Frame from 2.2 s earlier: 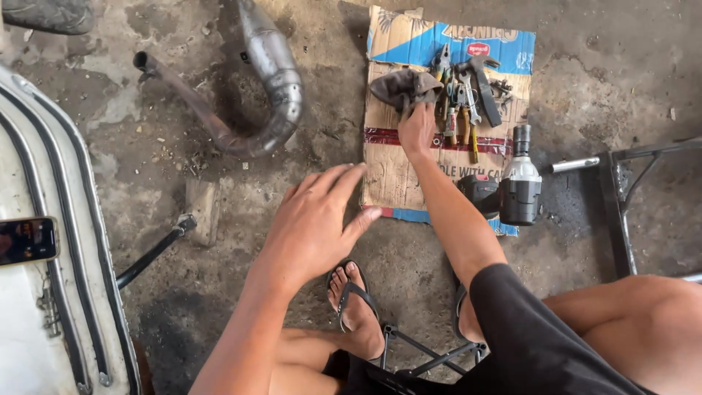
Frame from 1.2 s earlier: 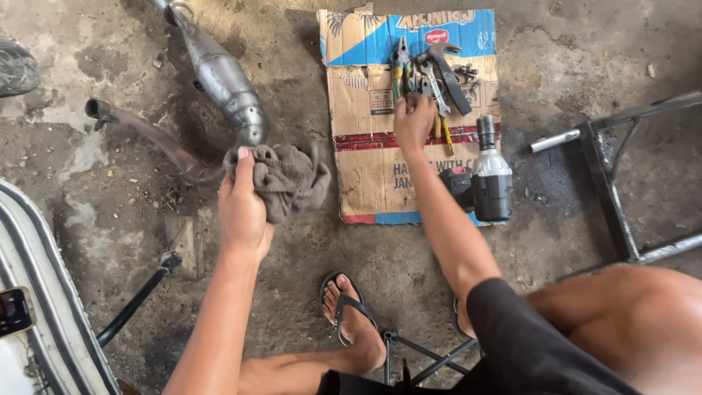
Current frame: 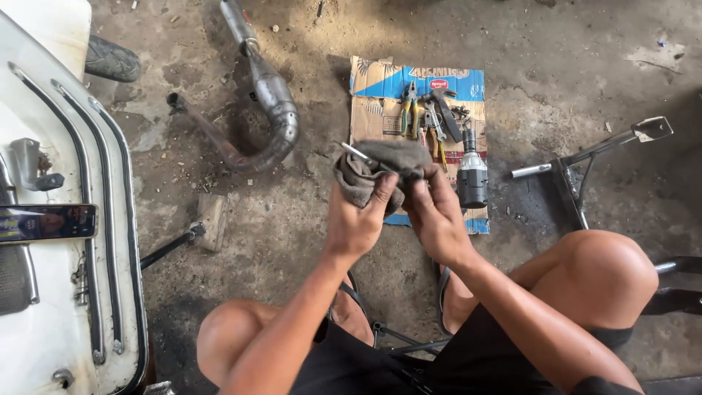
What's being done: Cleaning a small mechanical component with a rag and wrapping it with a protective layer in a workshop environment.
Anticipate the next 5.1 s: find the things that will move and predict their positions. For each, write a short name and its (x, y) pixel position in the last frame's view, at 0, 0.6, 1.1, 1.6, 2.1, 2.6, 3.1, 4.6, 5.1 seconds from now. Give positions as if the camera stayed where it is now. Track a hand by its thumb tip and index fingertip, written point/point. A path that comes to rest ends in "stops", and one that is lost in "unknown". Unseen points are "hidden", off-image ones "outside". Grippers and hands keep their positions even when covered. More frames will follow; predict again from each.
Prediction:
grey-brown rag: (375, 168) (352, 177) (365, 204) (383, 202) (385, 190) (372, 203) (375, 208) (360, 183) (363, 188)
black-handled scissors: (397, 171) (402, 174) (387, 181) (405, 192) (405, 174) (389, 189) (390, 189) (378, 206) (381, 202)
left hand: (403, 177)/(387, 156) (306, 168)/(346, 157) (375, 194)/(372, 193) (395, 199)/(392, 193) (398, 202)/(386, 171) (385, 195)/(386, 201) (376, 189)/(386, 203) (360, 176)/(368, 186) (373, 180)/(375, 188)
right hand: (421, 181)/(412, 181) (434, 195)/(427, 191) (422, 192)/(413, 198) (405, 209)/(402, 207) (415, 194)/(416, 192) (411, 208)/(413, 206) (413, 207)/(412, 206) (392, 213)/(389, 213) (389, 215)/(393, 217)

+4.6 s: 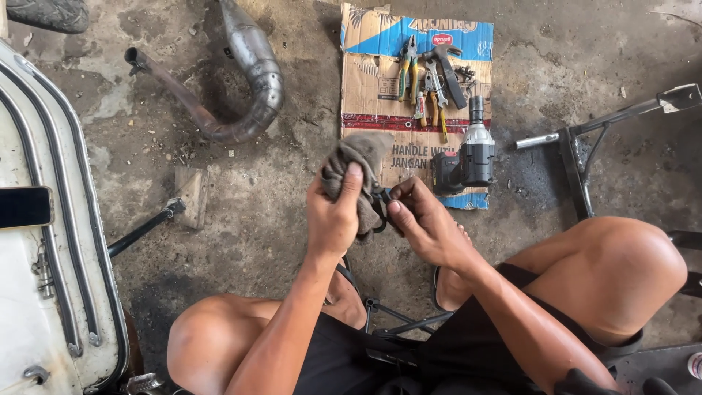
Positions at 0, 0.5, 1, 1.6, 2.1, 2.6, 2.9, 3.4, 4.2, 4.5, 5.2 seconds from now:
grey-brown rag: (358, 170) (361, 175) (329, 171) (367, 179) (384, 182) (392, 188) (391, 192) stops
black-handled scissors: (381, 202) (386, 199) (405, 182) (396, 189) (411, 190) (411, 188) (413, 192) (408, 177) (406, 173) stops
left hand: (358, 162)/(367, 173) (373, 166)/(375, 174) (356, 156)/(359, 164) (362, 172)/(373, 185) (404, 194)/(391, 183) (397, 199)/(391, 182) (400, 195)/(392, 185) (405, 194)/(398, 189) (410, 190)/(405, 196) stops
right hand: (394, 203)/(390, 201) (391, 206)/(396, 208) (419, 187)/(424, 192) (413, 204)/(404, 185) (397, 204)/(405, 171) (410, 199)/(404, 183) (409, 202)/(403, 188) (420, 195)/(414, 183) (419, 195)/(415, 189) (422, 194)/(417, 188) (425, 192)/(420, 187)

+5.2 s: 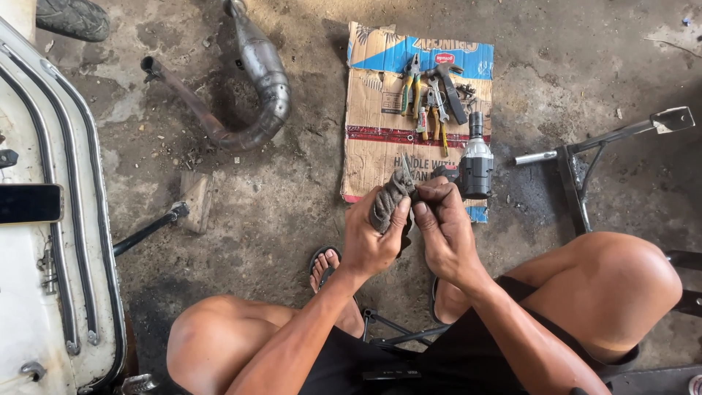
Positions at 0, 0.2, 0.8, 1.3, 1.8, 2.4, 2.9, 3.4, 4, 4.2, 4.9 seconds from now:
grey-brown rag: (389, 205) (393, 205) (393, 204) (403, 199) (379, 200) (366, 186) (375, 187) (372, 194) (390, 210) (371, 199) (352, 182)
black-handled scissors: (409, 182) (412, 181) (414, 185) (423, 175) (417, 185) (410, 194) (408, 196) (410, 199) (413, 215) (407, 211) (400, 225)
left hand: (407, 201)/(406, 207) (409, 208)/(409, 207) (407, 204)/(405, 207) (415, 215)/(408, 200) (390, 202)/(391, 202) (376, 183)/(385, 194) (384, 180)/(389, 188) (363, 184)/(375, 188) (396, 197)/(401, 186) (359, 184)/(383, 179) (343, 163)/(357, 175)
right hand: (422, 203)/(418, 198) (425, 201)/(422, 196) (424, 199)/(420, 196) (431, 194)/(428, 189) (423, 198)/(422, 194) (413, 208)/(414, 192) (409, 211)/(415, 200) (410, 212)/(415, 201) (410, 226)/(413, 223) (414, 223)/(417, 219) (404, 231)/(406, 228)

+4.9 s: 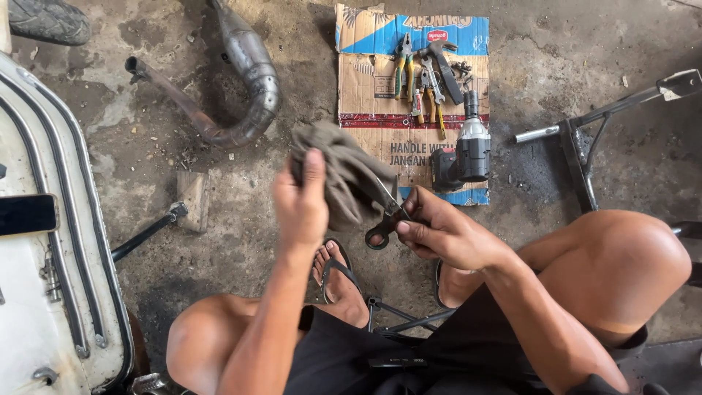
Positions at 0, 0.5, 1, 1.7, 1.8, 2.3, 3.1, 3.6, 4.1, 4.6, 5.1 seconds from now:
grey-brown rag: (340, 173) (391, 206) (362, 204) (368, 205) (372, 202) (361, 200) (303, 199) (354, 239) (302, 194) (352, 196) (333, 197)
black-handled scissors: (392, 215) (405, 213) (394, 203) (397, 214) (399, 216) (395, 217) (384, 210) (402, 198) (388, 199) (385, 208) (383, 200)
left hand: (328, 155)/(345, 166) (408, 214)/(400, 195) (394, 202)/(393, 191) (378, 191)/(377, 190) (385, 199)/(381, 196) (383, 193)/(379, 192) (297, 159)/(312, 173) (401, 223)/(398, 187) (326, 147)/(328, 155) (352, 155)/(355, 170) (346, 155)/(347, 170)
right hand: (396, 221)/(398, 218) (394, 223)/(397, 222) (398, 210)/(399, 218) (392, 220)/(395, 230) (392, 221)/(394, 230) (391, 221)/(393, 231) (404, 218)/(401, 231) (408, 212)/(405, 220) (394, 213)/(390, 221) stops

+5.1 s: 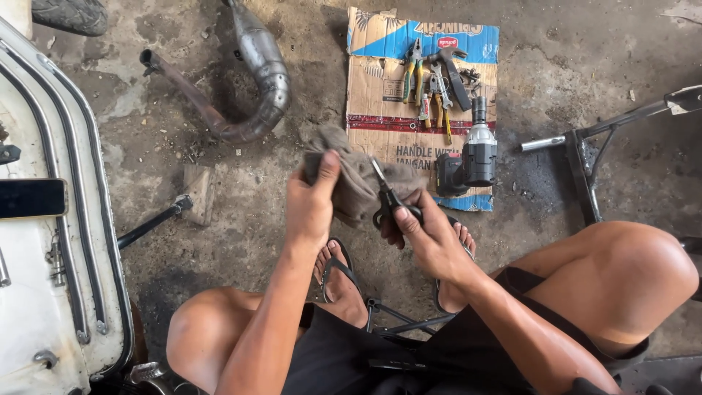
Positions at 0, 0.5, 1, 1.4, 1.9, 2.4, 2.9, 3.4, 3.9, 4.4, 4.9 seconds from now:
grey-brown rag: (351, 176) (346, 179) (382, 188) (424, 163) (395, 163) (388, 123) (392, 132) (391, 141) stops
black-handled scissors: (388, 197) (395, 191) (413, 201) (453, 165) (411, 130) (413, 117) (420, 133) (412, 138) (400, 145) stops
left hand: (355, 151)/(355, 166) (352, 149)/(360, 164) (347, 163)/(394, 166) (289, 167)/(380, 155) (311, 152)/(337, 166) (261, 146)/(332, 133) (259, 144)/(313, 118) (284, 143)/(325, 123) (277, 146)/(335, 128) (274, 142)/(322, 121) (293, 143)/(345, 137)
right hand: (398, 211)/(392, 221) (402, 203)/(396, 212) (385, 215)/(411, 198) (430, 173)/(445, 173) (401, 160)/(415, 162) (389, 124)/(409, 127) (417, 139)/(432, 140) (391, 141)/(380, 133) (356, 174)/(351, 134) (363, 181)/(364, 173) (358, 169)/(353, 139)

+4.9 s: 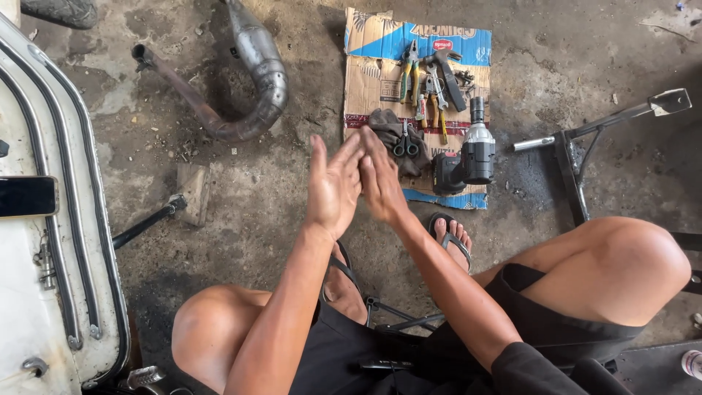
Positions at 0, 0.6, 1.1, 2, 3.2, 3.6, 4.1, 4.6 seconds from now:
left hand: (311, 134)/(355, 131) (293, 132)/(341, 115) (288, 132)/(330, 115) (346, 154)/(367, 149) (342, 155)/(377, 152) (331, 158)/(385, 141) (301, 154)/(371, 125) (292, 148)/(357, 117)
right hand: (367, 163)/(362, 133) (377, 166)/(369, 127) (366, 190)/(366, 170) (398, 206)/(396, 190) (386, 201)/(378, 160) (383, 230)/(358, 180) (387, 179)/(375, 134) (379, 193)/(359, 150)

